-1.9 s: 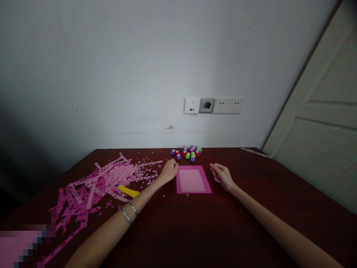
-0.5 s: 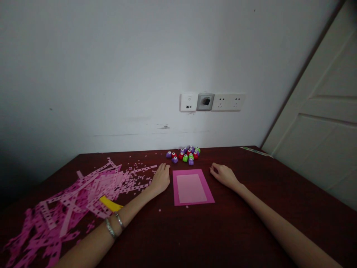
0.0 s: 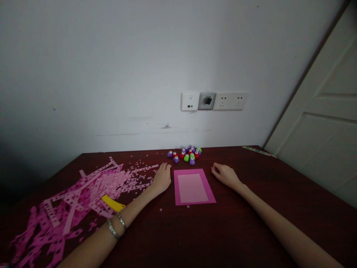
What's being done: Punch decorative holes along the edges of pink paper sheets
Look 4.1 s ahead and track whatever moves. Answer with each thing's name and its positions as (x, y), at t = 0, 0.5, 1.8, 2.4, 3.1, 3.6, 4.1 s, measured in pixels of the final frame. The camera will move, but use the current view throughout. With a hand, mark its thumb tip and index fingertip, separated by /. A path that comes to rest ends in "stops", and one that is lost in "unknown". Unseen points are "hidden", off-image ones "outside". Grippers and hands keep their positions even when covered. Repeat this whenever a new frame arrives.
light pink paper sheet: (192, 188) (192, 188) (192, 188) (193, 187) (193, 186) (192, 182) (194, 181)
purple craft punch: (192, 160) (192, 160) (199, 159) (210, 170) (210, 172) (210, 170) (208, 169)
left hand: (166, 174)/(171, 167) (166, 174)/(171, 167) (169, 171)/(173, 169) (180, 178)/(178, 175) (180, 178)/(179, 176) (180, 174)/(180, 174) (182, 173)/(182, 175)
right hand: (213, 169)/(215, 172) (212, 168)/(214, 171) (198, 161)/(200, 162) (212, 172)/(209, 171) (210, 175)/(208, 174) (212, 174)/(209, 171) (211, 174)/(206, 170)

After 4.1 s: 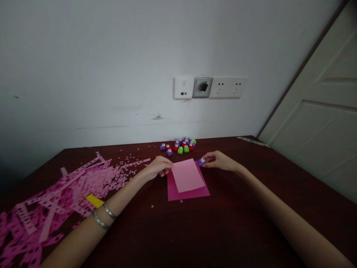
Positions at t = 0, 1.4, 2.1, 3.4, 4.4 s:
light pink paper sheet: (187, 175) (188, 178) (188, 179) (191, 182) (190, 182)
purple craft punch: (201, 162) (199, 165) (199, 166) (197, 168) (197, 168)
left hand: (174, 167)/(174, 169) (175, 170)/(175, 170) (175, 170)/(175, 171) (176, 170)/(178, 174) (196, 192)/(190, 175)

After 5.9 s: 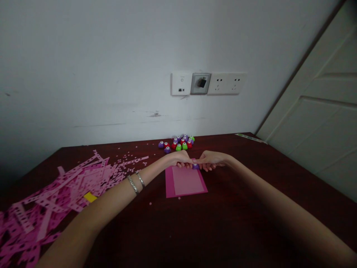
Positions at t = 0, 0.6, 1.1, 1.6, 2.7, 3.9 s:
purple craft punch: (196, 166) (196, 166) (196, 166) (196, 165) (202, 161) hidden
left hand: (198, 165)/(192, 168) (195, 166)/(192, 167) (193, 166)/(191, 168) (193, 159)/(189, 162) (192, 190)/(187, 173) (191, 190)/(187, 172)
right hand: (194, 162)/(204, 170) (193, 163)/(203, 169) (193, 163)/(203, 170) (200, 164)/(205, 163) (203, 164)/(201, 160) (197, 160)/(198, 161)

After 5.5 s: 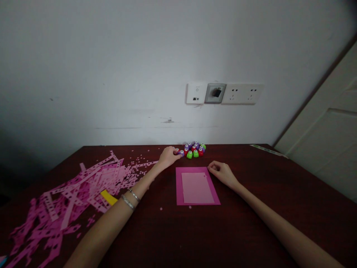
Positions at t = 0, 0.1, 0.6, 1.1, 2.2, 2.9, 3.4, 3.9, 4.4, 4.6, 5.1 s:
purple craft punch: hidden (186, 152) (199, 176) (202, 183) (215, 179) (215, 179) (212, 178) stops
right hand: (209, 168)/(209, 171) (208, 167)/(209, 170) (209, 176)/(201, 169) (209, 187)/(200, 181) (218, 183)/(215, 179) (218, 184)/(216, 179) (214, 183)/(212, 178) stops

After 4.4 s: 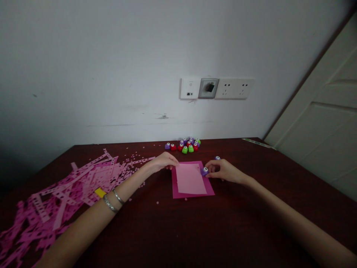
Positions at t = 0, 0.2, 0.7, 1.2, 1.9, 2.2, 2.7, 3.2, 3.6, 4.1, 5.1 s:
left hand: (178, 166)/(179, 166) (179, 166)/(179, 166) (179, 166)/(180, 166) (181, 168)/(181, 166) (195, 200)/(193, 179) (195, 200)/(192, 180) (193, 169)/(190, 171) (192, 166)/(190, 174) (192, 166)/(190, 174) (200, 158)/(194, 171) (205, 168)/(196, 176)
right hand: (207, 176)/(205, 172) (207, 176)/(205, 172) (206, 176)/(205, 172) (205, 177)/(203, 173) (203, 177)/(201, 173) (203, 176)/(201, 173) (204, 166)/(211, 174) (198, 169)/(213, 179) (197, 169)/(211, 179) stops

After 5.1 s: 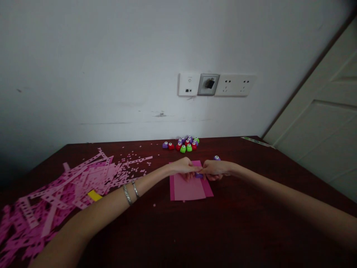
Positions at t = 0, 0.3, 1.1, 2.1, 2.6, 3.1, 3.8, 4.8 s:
purple craft punch: (199, 175) (199, 176) (198, 174) (219, 171) (222, 170) stops
red craft punch: (171, 147) (171, 147) (171, 147) (171, 147) (171, 147) (171, 147) (171, 147) (188, 173)
left hand: (203, 168)/(194, 176) (203, 170)/(194, 177) (186, 187)/(187, 178) (184, 191)/(185, 180) (184, 190)/(184, 178) (172, 168)/(172, 161) (172, 149)/(170, 148) (188, 177)/(188, 172)
right hand: (194, 172)/(209, 179) (194, 172)/(208, 179) (201, 170)/(204, 168) (221, 174)/(220, 170) (224, 172)/(223, 166) (203, 170)/(202, 172) stops

